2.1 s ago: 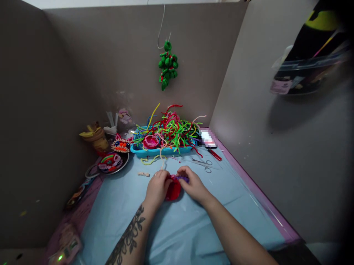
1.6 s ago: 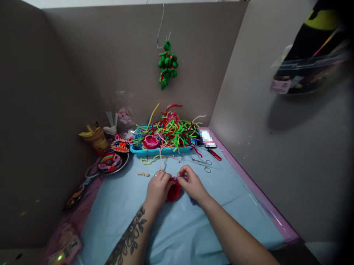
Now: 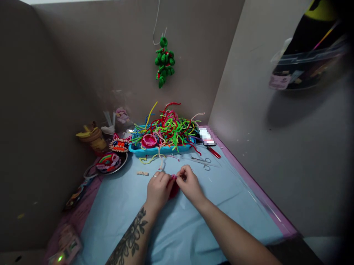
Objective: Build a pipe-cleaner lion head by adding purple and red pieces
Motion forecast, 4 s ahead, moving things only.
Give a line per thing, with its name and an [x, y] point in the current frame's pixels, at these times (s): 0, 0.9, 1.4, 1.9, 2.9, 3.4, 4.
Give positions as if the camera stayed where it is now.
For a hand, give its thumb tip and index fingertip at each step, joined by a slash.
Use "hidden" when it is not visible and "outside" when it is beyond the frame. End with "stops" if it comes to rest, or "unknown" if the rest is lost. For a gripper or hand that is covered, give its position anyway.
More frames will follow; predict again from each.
red and purple pipe-cleaner lion head: [174, 188] [170, 182] [170, 181] [170, 177] [160, 164] stops
left hand: [172, 178]/[171, 182] [169, 176]/[168, 179] [169, 177]/[167, 178] [166, 178]/[163, 179] [152, 165]/[156, 158] [151, 164]/[157, 158] [154, 165]/[158, 162]
right hand: [179, 177]/[180, 175] [176, 178]/[172, 177] [177, 173]/[173, 174] [170, 184]/[170, 166] [167, 189]/[168, 179] [177, 174]/[175, 171] [173, 181]/[176, 178]

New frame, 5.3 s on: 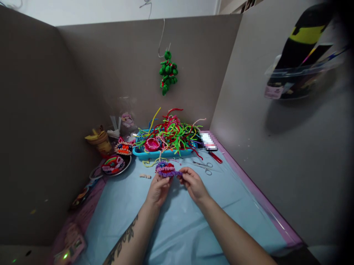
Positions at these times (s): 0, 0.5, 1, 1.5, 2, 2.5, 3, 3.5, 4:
left hand: [170, 178]/[168, 169] [166, 174]/[167, 168] [163, 172]/[164, 166] [159, 170]/[163, 164] [157, 171]/[164, 166] [155, 171]/[165, 166] [178, 185]/[175, 168] [179, 183]/[176, 171] [174, 176]/[172, 167]
right hand: [182, 175]/[181, 173] [181, 176]/[180, 173] [177, 181]/[174, 179] [176, 178]/[178, 176] [178, 177]/[177, 170] [178, 177]/[176, 172] [178, 180]/[177, 174] [178, 179]/[180, 176] [179, 176]/[178, 173]

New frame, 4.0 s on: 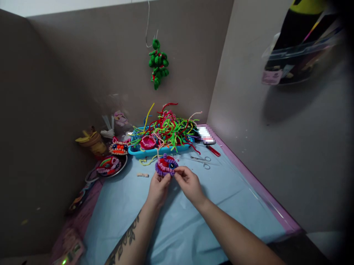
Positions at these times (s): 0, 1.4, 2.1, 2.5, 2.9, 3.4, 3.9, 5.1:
left hand: [171, 174]/[168, 165] [170, 173]/[169, 169] [172, 175]/[169, 167] [175, 175]/[171, 168] [174, 174]/[170, 166] [174, 174]/[172, 168] [173, 175]/[170, 166] [156, 168]/[162, 162]
right hand: [176, 174]/[174, 171] [171, 175]/[172, 176] [175, 173]/[177, 174] [175, 173]/[177, 175] [174, 172]/[175, 172] [176, 172]/[176, 175] [179, 170]/[181, 165] [175, 174]/[176, 163]

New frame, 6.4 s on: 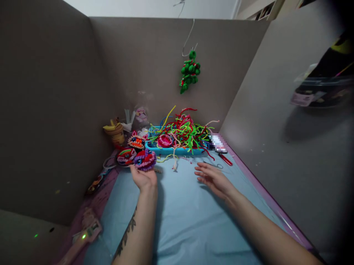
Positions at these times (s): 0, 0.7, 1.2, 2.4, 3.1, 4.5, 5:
red and purple pipe-cleaner lion head: [145, 160] [146, 159] [183, 171] [186, 166] stops
small beige pipe-cleaner piece: [159, 172] [166, 167] [192, 166] [186, 172] stops
left hand: [131, 163]/[137, 153] [135, 161]/[141, 154] [179, 168]/[179, 166] [187, 172]/[189, 171] [186, 169]/[185, 165] [190, 171]/[188, 171] [190, 172]/[187, 173]
right hand: [198, 168]/[196, 165] [165, 168]/[165, 166] [193, 165]/[192, 166] [189, 173]/[188, 173] [189, 171]/[189, 172] [192, 171]/[190, 170] [192, 173]/[191, 173]

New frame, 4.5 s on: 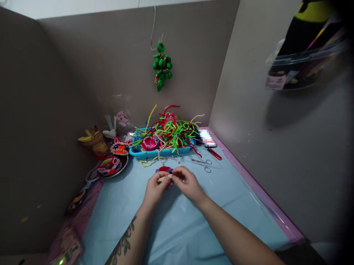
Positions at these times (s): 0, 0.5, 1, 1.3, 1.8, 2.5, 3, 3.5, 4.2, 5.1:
right hand: [173, 176]/[172, 174] [173, 178]/[172, 178] [173, 177]/[171, 177] [174, 177]/[172, 180] [174, 176]/[169, 175] [171, 176]/[172, 175] [174, 178]/[174, 182] [173, 178]/[172, 176] [172, 177]/[172, 178] [172, 177]/[172, 167]

